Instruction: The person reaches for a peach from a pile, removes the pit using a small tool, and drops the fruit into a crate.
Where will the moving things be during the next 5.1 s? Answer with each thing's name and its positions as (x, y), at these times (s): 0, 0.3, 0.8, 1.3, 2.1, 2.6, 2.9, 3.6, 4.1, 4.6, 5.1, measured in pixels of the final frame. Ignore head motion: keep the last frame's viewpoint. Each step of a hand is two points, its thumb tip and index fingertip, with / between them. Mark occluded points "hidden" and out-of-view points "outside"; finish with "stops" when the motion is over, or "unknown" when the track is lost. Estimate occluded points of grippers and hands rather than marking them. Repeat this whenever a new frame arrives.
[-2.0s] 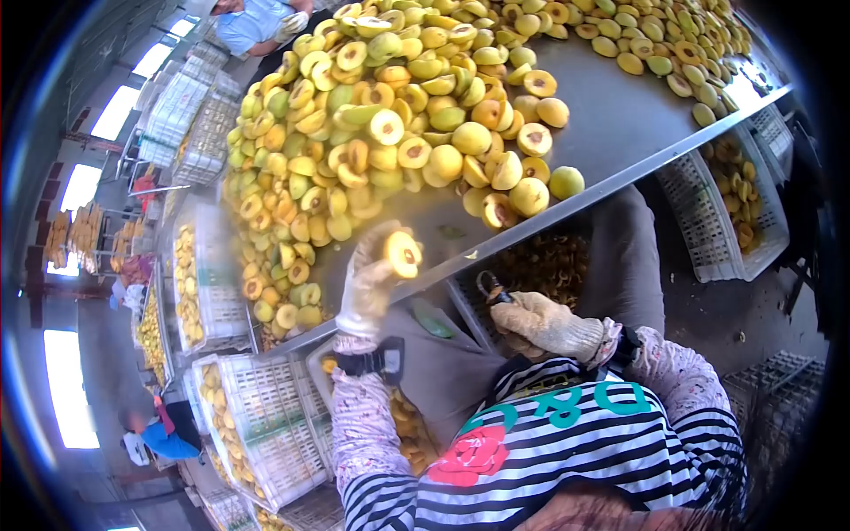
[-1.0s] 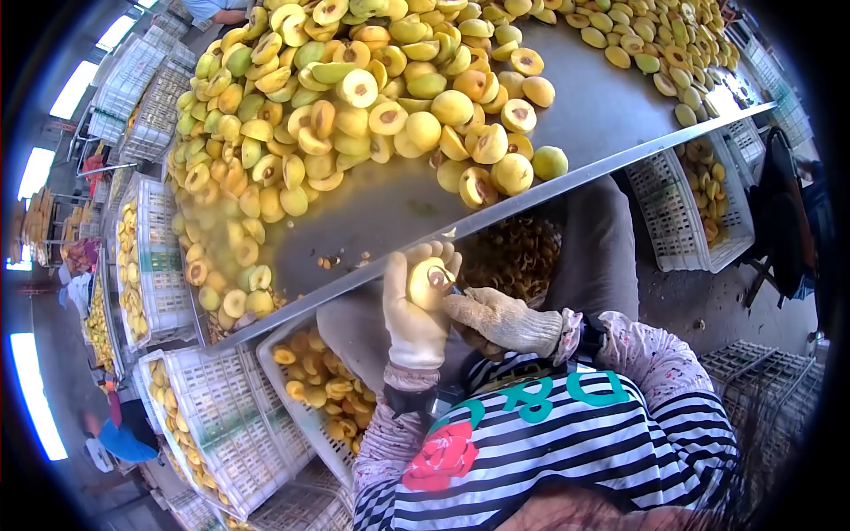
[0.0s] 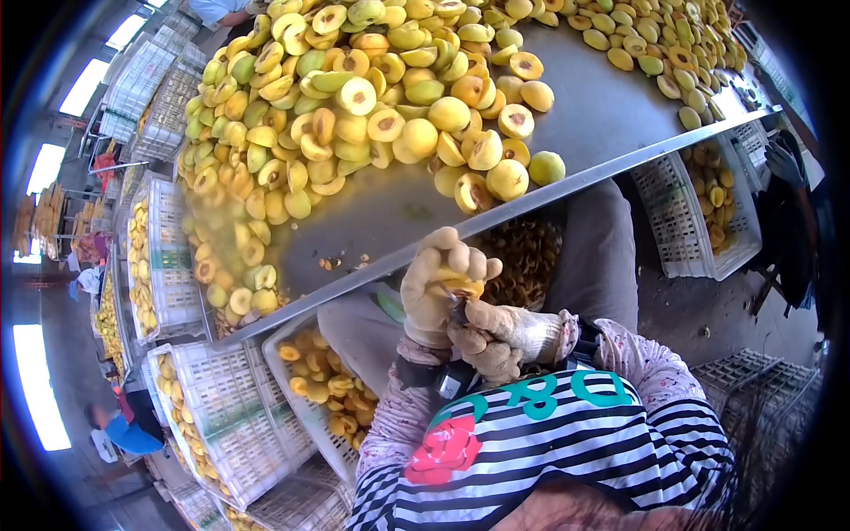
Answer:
small loop-bladed pitting tool: (458, 309) (448, 314) (453, 270) (476, 263) (547, 208) (676, 212) (667, 197) (414, 285) (324, 399) (332, 422) (338, 438)
yellow peach half: (458, 283) (426, 277) (402, 308) (465, 306) (336, 386) hidden hidden hidden hidden hidden hidden
small yellow peach piece: hidden hidden hidden hidden hidden hidden hidden (403, 331) (307, 402) (325, 443) (335, 444)
left hand: (422, 250)/(450, 236) (394, 243)/(424, 235) (363, 286)/(398, 271) (465, 294)/(466, 285) (350, 386)/(328, 363) (499, 289)/(492, 287) (501, 313)/(496, 315) (412, 338)/(388, 311) (309, 410)/(309, 394) (335, 450)/(323, 440) (341, 450)/(330, 441)
right hand: (466, 312)/(481, 345) (451, 318)/(462, 347) (442, 289)/(453, 296) (469, 310)/(469, 293) (539, 224)/(519, 227) (680, 215)/(655, 221) (671, 201)/(648, 209) (408, 336)/(414, 327) (329, 424)/(334, 402) (337, 429)/(337, 412) (346, 445)/(345, 428)

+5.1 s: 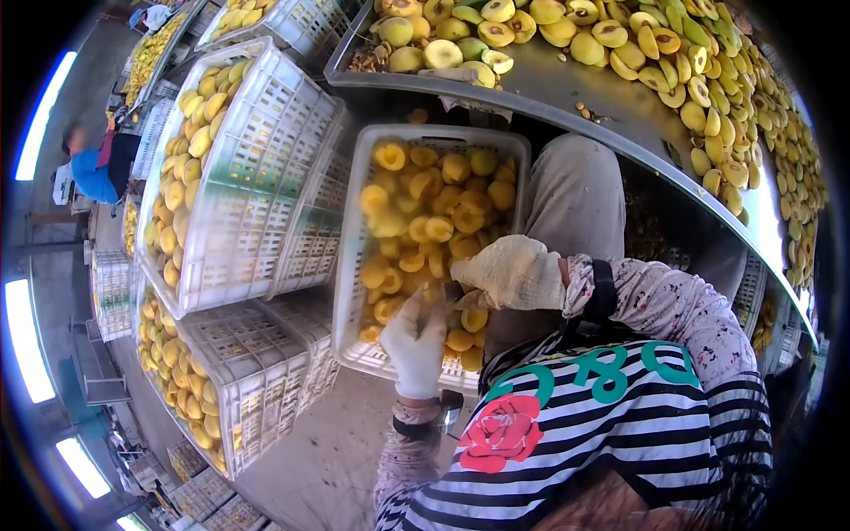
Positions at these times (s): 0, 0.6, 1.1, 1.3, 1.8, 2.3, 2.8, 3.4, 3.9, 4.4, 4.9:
small loop-bladed pitting tool: (453, 289) (458, 288) (517, 244) (669, 225) (725, 211) (698, 200) (719, 204) (712, 211) (688, 218) (704, 220) (701, 222)
small yellow peach piece: (432, 295) (430, 308) (414, 303) hidden hidden hidden hidden hidden hidden hidden hidden
yellow peach half: hidden hidden hidden hidden hidden hidden hidden (696, 178) (702, 194) (719, 196) (719, 195)
left hand: (437, 307)/(426, 287) (429, 315)/(425, 291) (404, 310)/(400, 273) (599, 245)/(608, 216) (609, 0)/outside (649, 118)/(630, 67) (655, 119)/(653, 91) (697, 179)/(691, 158) (697, 158)/(698, 167) (714, 155)/(716, 173) (720, 169)/(719, 182)
right hand: (464, 305)/(471, 281) (472, 299)/(480, 275) (521, 273)/(534, 244) (666, 250)/(658, 224) (725, 225)/(717, 239) (702, 216)/(694, 223) (720, 212)/(711, 230) (715, 220)/(702, 240) (691, 221)/(668, 234) (705, 223)/(684, 229) (702, 229)/(679, 240)

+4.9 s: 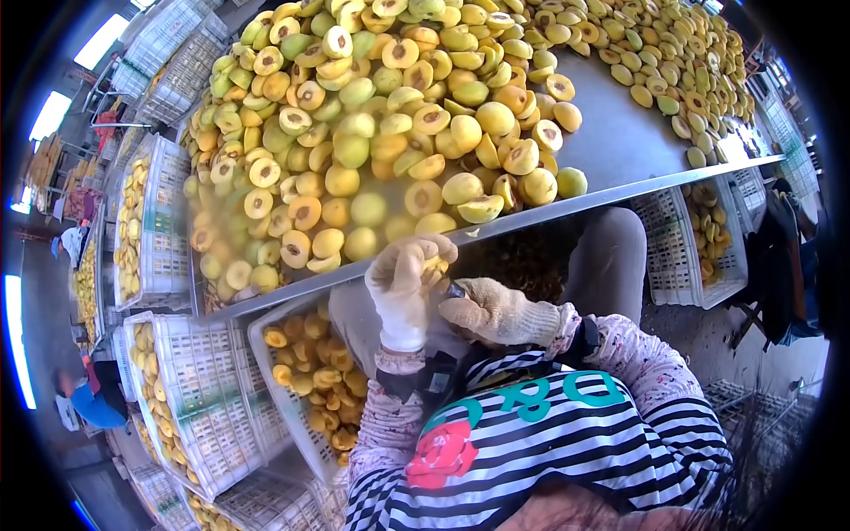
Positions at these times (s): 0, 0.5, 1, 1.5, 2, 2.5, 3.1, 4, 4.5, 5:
small loop-bladed pitting tool: (454, 291) (452, 293) (453, 293) (448, 294) (453, 294) (459, 291) (456, 293) (462, 291) (484, 245) (462, 305)
left hand: (413, 249)/(431, 253) (388, 253)/(414, 231) (388, 262)/(429, 252) (417, 271)/(435, 264) (389, 263)/(434, 251) (415, 245)/(456, 247) (403, 262)/(441, 251) (445, 243)/(467, 256) (433, 278)/(424, 252) (394, 255)/(422, 242)
right hand: (443, 310)/(444, 322) (438, 314)/(441, 305) (441, 314)/(442, 307) (441, 318)/(442, 322) (444, 316)/(436, 313) (448, 313)/(440, 303) (445, 314)/(436, 320) (449, 307)/(450, 293) (479, 263)/(474, 282) (451, 324)/(456, 310)

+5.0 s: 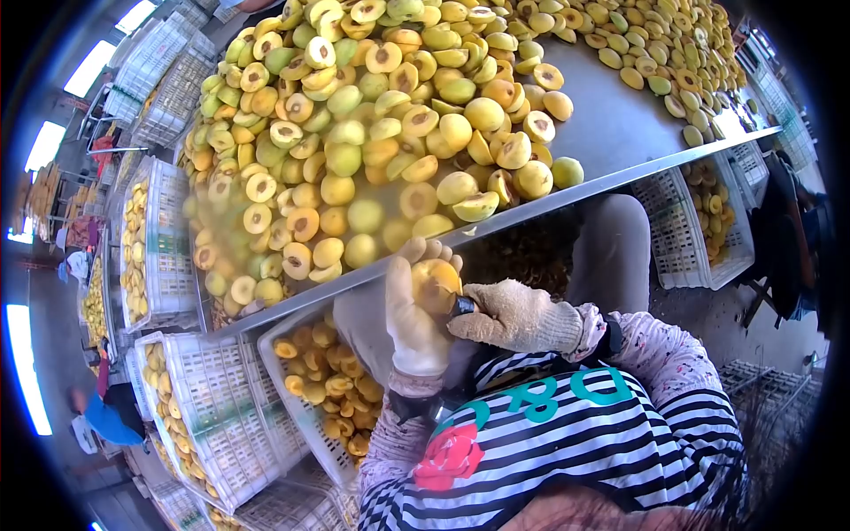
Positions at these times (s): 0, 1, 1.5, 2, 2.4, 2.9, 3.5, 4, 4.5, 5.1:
small loop-bladed pitting tool: (462, 305) (455, 301) (448, 309) (442, 301) (446, 305) (448, 310) (467, 281) (475, 291) (484, 317) (448, 296)
yellow peach half: (436, 285) (441, 281) (426, 295) (426, 285) (426, 295) (440, 291) (463, 254) (471, 264) (472, 291) hidden
left hand: (390, 261)/(417, 246) (428, 268)/(441, 231) (407, 269)/(415, 235) (403, 261)/(416, 224) (416, 276)/(431, 244) (442, 286)/(468, 259) (459, 230)/(470, 210) (465, 247)/(484, 215) (463, 250)/(494, 225) (359, 293)/(352, 280)
right hand: (451, 325)/(457, 310) (443, 319)/(442, 310) (439, 331)/(442, 335) (431, 320)/(454, 343) (435, 324)/(460, 353) (452, 318)/(477, 346) (460, 291)/(488, 322) (482, 279)/(507, 316) (504, 303)/(520, 343) (458, 311)/(458, 315)

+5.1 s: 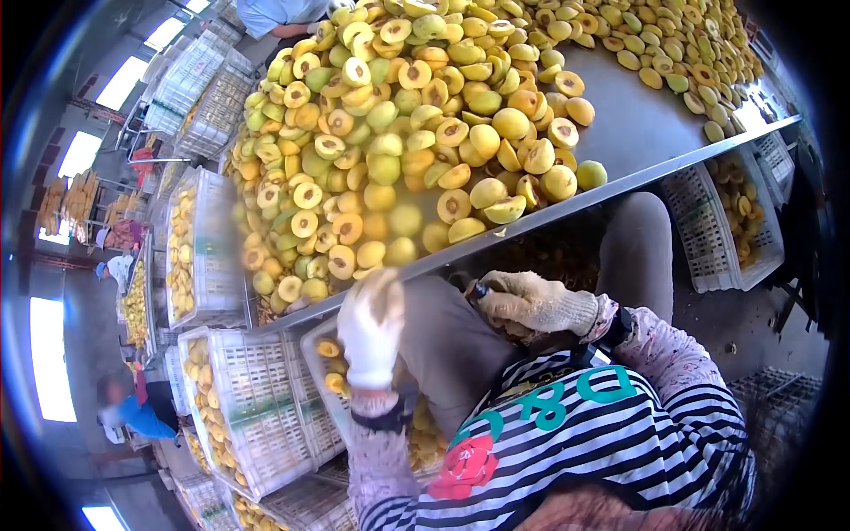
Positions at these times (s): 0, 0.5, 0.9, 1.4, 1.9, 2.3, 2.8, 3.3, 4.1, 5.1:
small loop-bladed pitting tool: (477, 289) (531, 243) (497, 270) (474, 292) (483, 287) (488, 303) (501, 289) (512, 293) (486, 322) (521, 268)
yellow peach half: (436, 236) (427, 223) (470, 262) (453, 276) (466, 272) (481, 278) (505, 270) (499, 258) (474, 287) (498, 285)
left hand: (397, 285)/(391, 274) (444, 231)/(429, 206) (437, 241)/(467, 228) (429, 266)/(452, 250) (446, 224)/(471, 213) (478, 249)/(496, 233) (514, 244)/(535, 237) (481, 225)/(500, 212) (452, 255)/(476, 240) (472, 254)/(490, 243)
right hand: (485, 301)/(486, 307) (532, 258)/(521, 256) (491, 280)/(495, 297) (462, 309)/(467, 318) (474, 305)/(494, 324) (476, 313)/(498, 333) (500, 289)/(515, 324) (526, 293)/(539, 330) (479, 331)/(506, 352) (511, 275)/(510, 255)

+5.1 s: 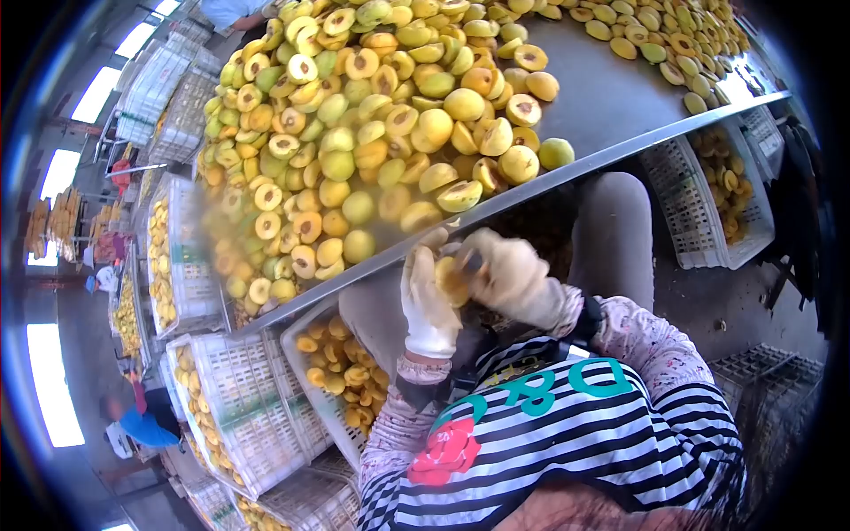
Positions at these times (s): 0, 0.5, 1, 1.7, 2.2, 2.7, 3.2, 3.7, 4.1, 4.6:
small loop-bladed pitting tool: (471, 263) (463, 266) (437, 286) (433, 286) (451, 286) (449, 283) (436, 284) (438, 294) (421, 309) (435, 250)
yellow-green peach half: (359, 246) (336, 257) (385, 265) (422, 269) (434, 267) (431, 268) (418, 267) (429, 272) (421, 289) (419, 274)
left hand: (418, 251)/(441, 236) (353, 256)/(336, 243) (357, 286)/(353, 234) (377, 251)/(401, 245) (399, 253)/(427, 235) (397, 244)/(412, 242) (375, 246)/(398, 238) (400, 251)/(414, 229) (397, 271)/(419, 253) (384, 278)/(395, 241)
right hand: (461, 270)/(460, 249) (464, 288)/(471, 277) (437, 306)/(450, 313) (418, 301)/(434, 315) (437, 305)/(441, 316) (436, 300)/(449, 307) (421, 303)/(433, 314) (427, 310)/(455, 333) (417, 318)/(444, 345) (417, 285)/(421, 275)

